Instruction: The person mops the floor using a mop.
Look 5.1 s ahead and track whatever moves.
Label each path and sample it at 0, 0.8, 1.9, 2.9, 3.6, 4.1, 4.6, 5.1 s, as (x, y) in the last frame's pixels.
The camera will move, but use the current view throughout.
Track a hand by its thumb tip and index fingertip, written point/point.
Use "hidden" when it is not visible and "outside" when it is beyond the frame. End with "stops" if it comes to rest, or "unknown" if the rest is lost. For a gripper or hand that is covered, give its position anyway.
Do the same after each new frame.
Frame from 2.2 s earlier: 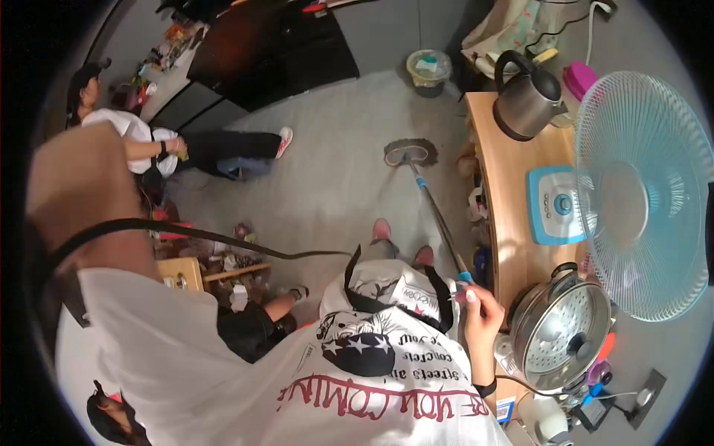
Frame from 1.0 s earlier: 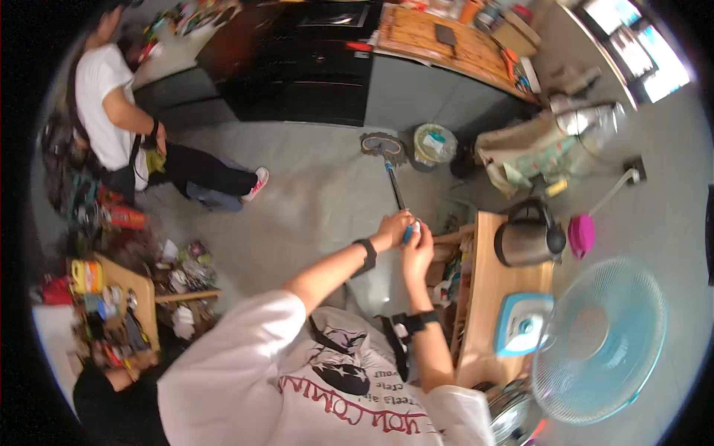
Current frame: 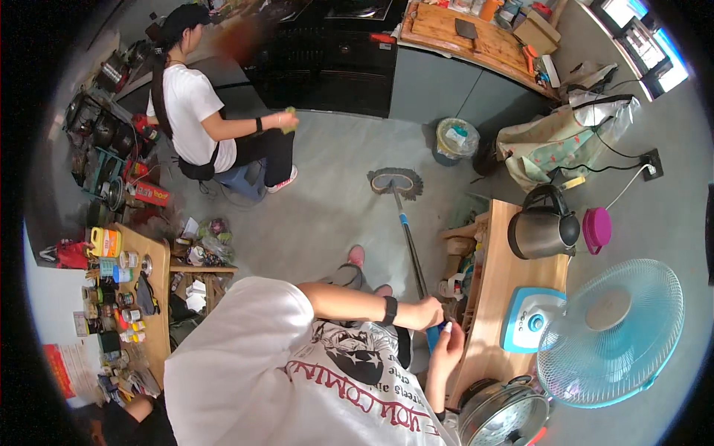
mop with blue and steel handle: (406, 230) (390, 127) (412, 230) (407, 141) (419, 162) (428, 245) (424, 184) (428, 161)
left hand: (427, 319)/(424, 317) (409, 181)/(413, 175) (437, 323)/(442, 312) (426, 211)/(438, 202) (435, 242)/(440, 240) (415, 349)/(417, 341) (413, 260)/(427, 258) (411, 213)/(421, 214)
right hand: (448, 327)/(452, 320) (409, 155)/(408, 155) (483, 342)/(457, 334) (431, 187)/(422, 194) (471, 228)/(453, 229) (453, 365)/(443, 358) (431, 256)/(428, 256) (427, 204)/(418, 203)

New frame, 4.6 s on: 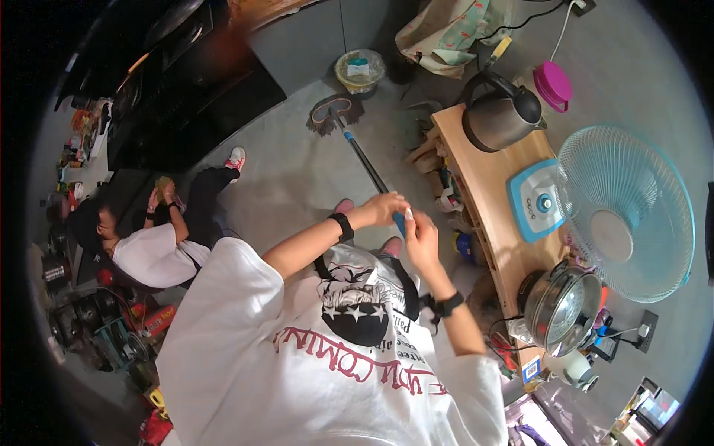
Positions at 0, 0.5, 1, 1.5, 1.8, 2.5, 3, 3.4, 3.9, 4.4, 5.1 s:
mop with blue and steel handle: (357, 148) (343, 130) (361, 166) (376, 151) (379, 162) (435, 221) (390, 169) (277, 114) (283, 146) (402, 238) (309, 148)
left hand: (397, 218)/(407, 208) (365, 184)/(374, 178) (392, 250)/(402, 247) (427, 197)/(431, 190) (415, 212)/(421, 205) (469, 305)/(476, 299) (475, 224)/(471, 222) (341, 143)/(342, 135) (341, 178)/(341, 168) (460, 310)/(459, 298) (367, 181)/(373, 169)
right hand: (409, 214)/(407, 214) (371, 180)/(362, 181) (444, 272)/(434, 261) (477, 200)/(467, 200) (463, 223)/(453, 223) (539, 361)/(527, 346) (569, 255)/(545, 243) (351, 132)/(347, 135) (334, 203)/(334, 213) (529, 346)/(519, 332) (385, 189)/(379, 184)

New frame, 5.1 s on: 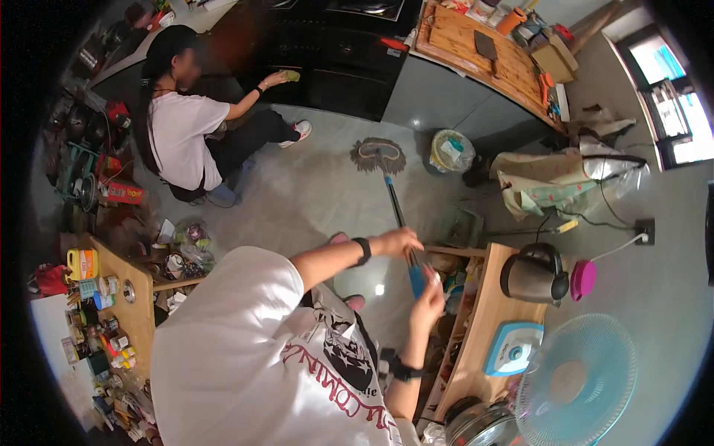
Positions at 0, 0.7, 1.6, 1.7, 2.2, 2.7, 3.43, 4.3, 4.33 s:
mop with blue and steel handle: (393, 195) (385, 195) (405, 255) (408, 234) (411, 147) (415, 205) (417, 308) (400, 184) (393, 178)
left hand: (408, 252)/(419, 248) (406, 249)/(413, 245) (399, 326)/(408, 325) (405, 302)/(414, 302) (416, 185)/(426, 176) (418, 261)/(429, 250) (407, 358)/(408, 351) (400, 221)/(405, 215) (391, 214)/(398, 207)
right hand: (434, 278)/(428, 269) (435, 278)/(416, 282) (425, 369)/(407, 376) (428, 342)/(413, 351) (428, 191)/(417, 197) (443, 293)/(429, 300) (454, 417)/(433, 414) (425, 246)/(415, 248) (402, 233)/(393, 237)

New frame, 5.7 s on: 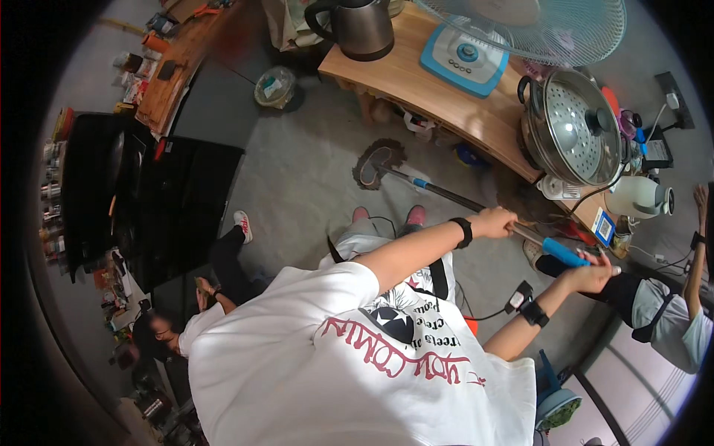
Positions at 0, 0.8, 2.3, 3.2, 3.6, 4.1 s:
mop with blue and steel handle: (435, 188) (277, 170) (447, 209) (259, 223) (283, 234) (455, 232)
left hand: (508, 232)/(512, 222) (323, 170)/(325, 157) (519, 248)/(521, 240) (301, 202)/(289, 190) (320, 210)/(310, 194) (498, 256)/(493, 246)
right hand: (616, 267)/(601, 250) (326, 151)/(320, 157) (604, 270)/(594, 263) (287, 210)/(292, 214) (322, 246)/(327, 245) (587, 311)/(577, 303)

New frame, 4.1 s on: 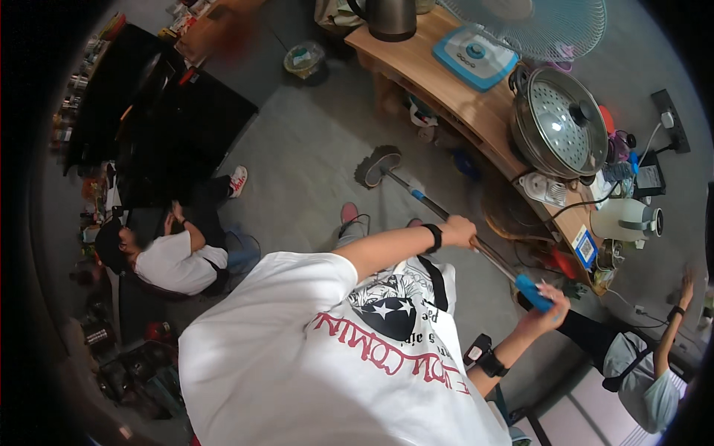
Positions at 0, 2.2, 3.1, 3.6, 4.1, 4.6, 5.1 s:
mop with blue and steel handle: (428, 203) (368, 188) (344, 169) (251, 112) (318, 139) (355, 164) (257, 122)
right hand: (559, 303)/(547, 296) (490, 276)/(493, 269) (463, 245)/(454, 236) (268, 110)/(277, 101) (415, 168)/(416, 150) (453, 214)/(454, 205) (293, 130)/(295, 121)

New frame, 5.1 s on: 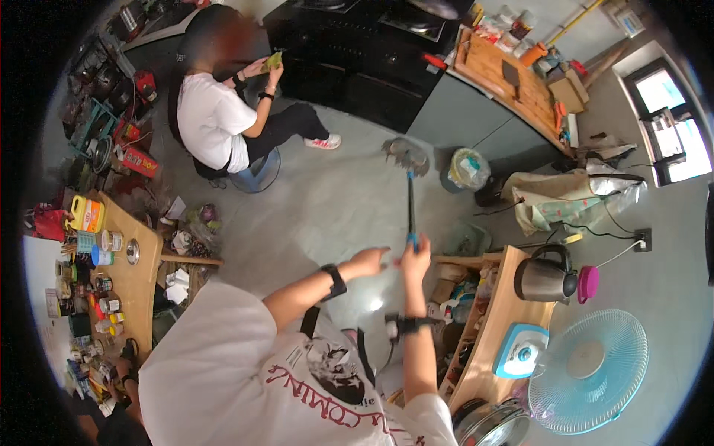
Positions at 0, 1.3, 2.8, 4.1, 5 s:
mop with blue and steel handle: (411, 192) (414, 287) (399, 327) (414, 258) (397, 313)
left hand: (384, 264)/(390, 246) (409, 334)/(400, 335) (404, 376)/(390, 374) (414, 304)/(408, 293) (395, 362)/(400, 360)
right hand: (413, 242)/(422, 235) (402, 381)/(411, 368) (408, 432)/(410, 422) (431, 341)/(438, 329) (443, 426)/(439, 420)

